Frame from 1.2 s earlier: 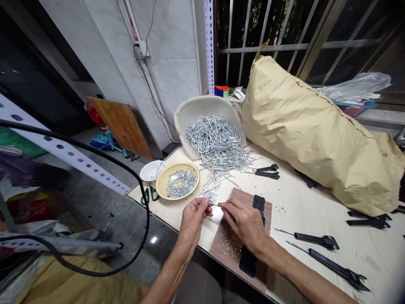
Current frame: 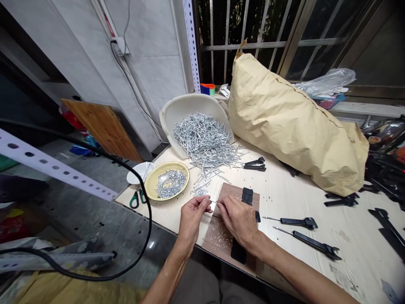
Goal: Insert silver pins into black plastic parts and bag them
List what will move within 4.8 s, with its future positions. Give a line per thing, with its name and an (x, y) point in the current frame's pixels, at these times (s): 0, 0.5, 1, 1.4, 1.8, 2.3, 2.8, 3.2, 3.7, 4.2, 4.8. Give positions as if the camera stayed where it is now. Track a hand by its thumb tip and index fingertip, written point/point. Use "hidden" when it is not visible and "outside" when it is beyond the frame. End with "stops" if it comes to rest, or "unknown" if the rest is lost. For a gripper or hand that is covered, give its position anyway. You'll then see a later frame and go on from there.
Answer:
black plastic part with silver pin: (235, 209) (236, 209) (239, 210) (253, 211) (274, 195) (270, 230) (276, 204) (275, 203) (330, 240) stops
black plastic part with silver pin: (254, 167) (254, 167) (254, 167) (254, 167) (254, 167) (254, 167) (254, 167) (254, 167) (254, 167) (260, 174) (260, 199)
left hand: (209, 200)/(209, 197) (212, 200)/(212, 198) (217, 201)/(217, 198) (227, 204)/(227, 199) (231, 205)/(222, 194) (227, 204)/(219, 193) (227, 204)/(218, 193) (227, 204)/(218, 193) (228, 204)/(219, 194) (198, 204)/(200, 202) (209, 200)/(209, 200)
right hand: (221, 204)/(221, 206) (222, 205)/(221, 205) (226, 205)/(226, 208) (240, 207)/(238, 209) (257, 197)/(256, 200) (253, 214)/(253, 219) (255, 206)/(255, 207) (254, 204)/(253, 206) (268, 183)/(271, 185) (249, 172)/(247, 172) (247, 194)/(240, 190)

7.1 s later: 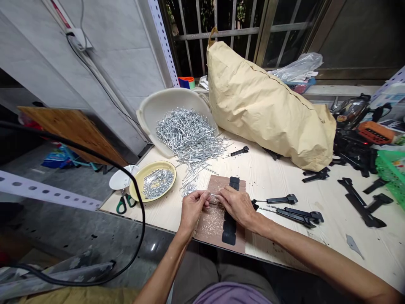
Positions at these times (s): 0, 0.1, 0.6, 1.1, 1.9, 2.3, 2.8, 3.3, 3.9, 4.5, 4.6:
black plastic part with silver pin: (235, 200) (235, 200) (256, 183) (252, 214) (253, 196) (284, 206) hidden hidden (301, 212) stops
black plastic part with silver pin: (240, 151) (240, 151) (240, 151) (240, 151) (240, 151) (240, 151) (241, 150) (254, 163) (229, 199) stops
left hand: (209, 193)/(210, 197) (210, 193)/(211, 197) (215, 194)/(211, 185) (214, 192)/(209, 186) (213, 193)/(209, 186) (213, 193)/(209, 185) (205, 194)/(202, 188) (192, 201)/(194, 200) (195, 190)/(195, 194) (205, 191)/(204, 191) (206, 191)/(204, 190)
right hand: (219, 196)/(219, 198) (219, 197)/(219, 198) (241, 181)/(244, 183) (241, 198)/(240, 204) (241, 200)/(242, 203) (264, 197)/(266, 200) (232, 156)/(231, 156) (243, 160)/(241, 159) (215, 199)/(208, 196) (216, 196)/(211, 193) (217, 196)/(213, 194)

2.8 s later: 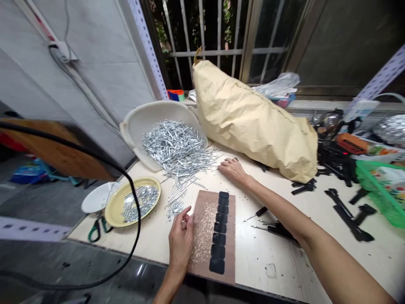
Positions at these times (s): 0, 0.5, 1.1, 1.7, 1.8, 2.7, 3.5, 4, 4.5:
black plastic part with silver pin: (230, 163) (244, 177) (217, 221) (219, 219) (219, 220) (228, 221) (235, 229) (246, 215) (259, 206)
left hand: (190, 217)/(189, 208) (177, 224)/(180, 222) (179, 212)/(180, 216) (190, 213)/(189, 213) (191, 213)/(190, 212) (198, 215)/(199, 212) (209, 217)/(209, 214) (202, 216)/(196, 205) (199, 219)/(202, 215)
right hand: (222, 170)/(221, 170) (232, 175)/(230, 174) (201, 222)/(193, 218) (203, 219)/(197, 214) (203, 219)/(199, 215) (209, 218)/(210, 219) (219, 224)/(217, 223) (233, 216)/(233, 219) (247, 203)/(241, 200)

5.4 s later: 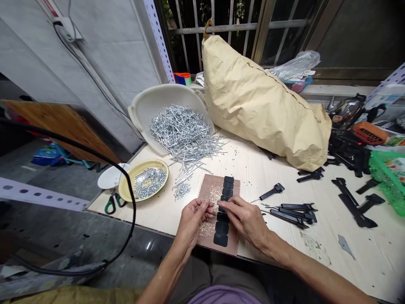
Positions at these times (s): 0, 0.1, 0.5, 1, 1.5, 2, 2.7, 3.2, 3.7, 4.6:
black plastic part with silver pin: (241, 213) (240, 211) (240, 211) (245, 213) (245, 213) (245, 214) (245, 214) (253, 211) (253, 190) (248, 204)
left hand: (210, 201)/(209, 203) (211, 200)/(210, 202) (211, 200)/(211, 201) (217, 201)/(215, 200) (218, 202)/(218, 202) (219, 203)/(219, 203) (220, 203)/(219, 204) (227, 202)/(225, 201) (218, 200)/(218, 193) (209, 196)/(209, 191)
right hand: (228, 209)/(218, 204) (225, 209)/(215, 202) (225, 207)/(218, 202) (229, 206)/(226, 207) (230, 208)/(228, 210) (227, 208)/(227, 210) (227, 208)/(226, 211) (234, 205)/(235, 207) (238, 187)/(240, 190) (237, 199)/(235, 203)

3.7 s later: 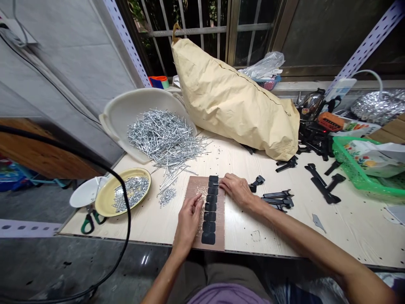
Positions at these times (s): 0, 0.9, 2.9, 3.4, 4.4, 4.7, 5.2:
black plastic part with silver pin: (235, 187) (232, 201) hidden hidden hidden hidden hidden
pile of black plastic parts: hidden hidden hidden (323, 129) (302, 155) (297, 161) (288, 179)
left hand: (202, 202)/(202, 194) (193, 199)/(193, 194) (217, 200)/(212, 192) (274, 162)/(271, 148) (264, 161)/(271, 149) (268, 160)/(270, 146) (281, 172)/(272, 158)
right hand: (222, 186)/(224, 189) (221, 198)/(220, 201) outside (322, 159)/(313, 157) unknown

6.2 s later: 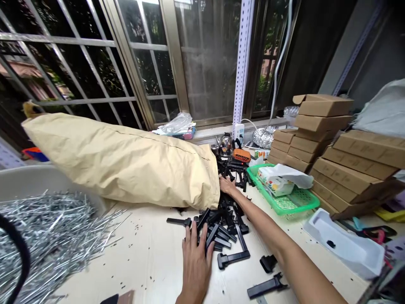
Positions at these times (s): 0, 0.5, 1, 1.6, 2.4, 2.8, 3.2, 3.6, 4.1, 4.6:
pile of black plastic parts: (216, 226) (224, 228) (225, 246) (183, 244) hidden hidden hidden hidden hidden hidden
black plastic part: hidden hidden hidden hidden hidden (131, 268) (139, 259) outside hidden hidden
black plastic part: hidden hidden hidden hidden hidden (136, 250) (136, 250) (136, 250) (128, 246) (108, 251)
left hand: (209, 242)/(206, 223) (206, 241)/(204, 229) outside/(159, 286) outside outside outside outside outside outside outside
right hand: (217, 182)/(216, 179) (221, 204)/(224, 197) outside/(255, 251) (179, 249)/(195, 221) (80, 297)/outside outside (150, 253)/(147, 255) (79, 300)/outside (128, 243)/(132, 232) outside

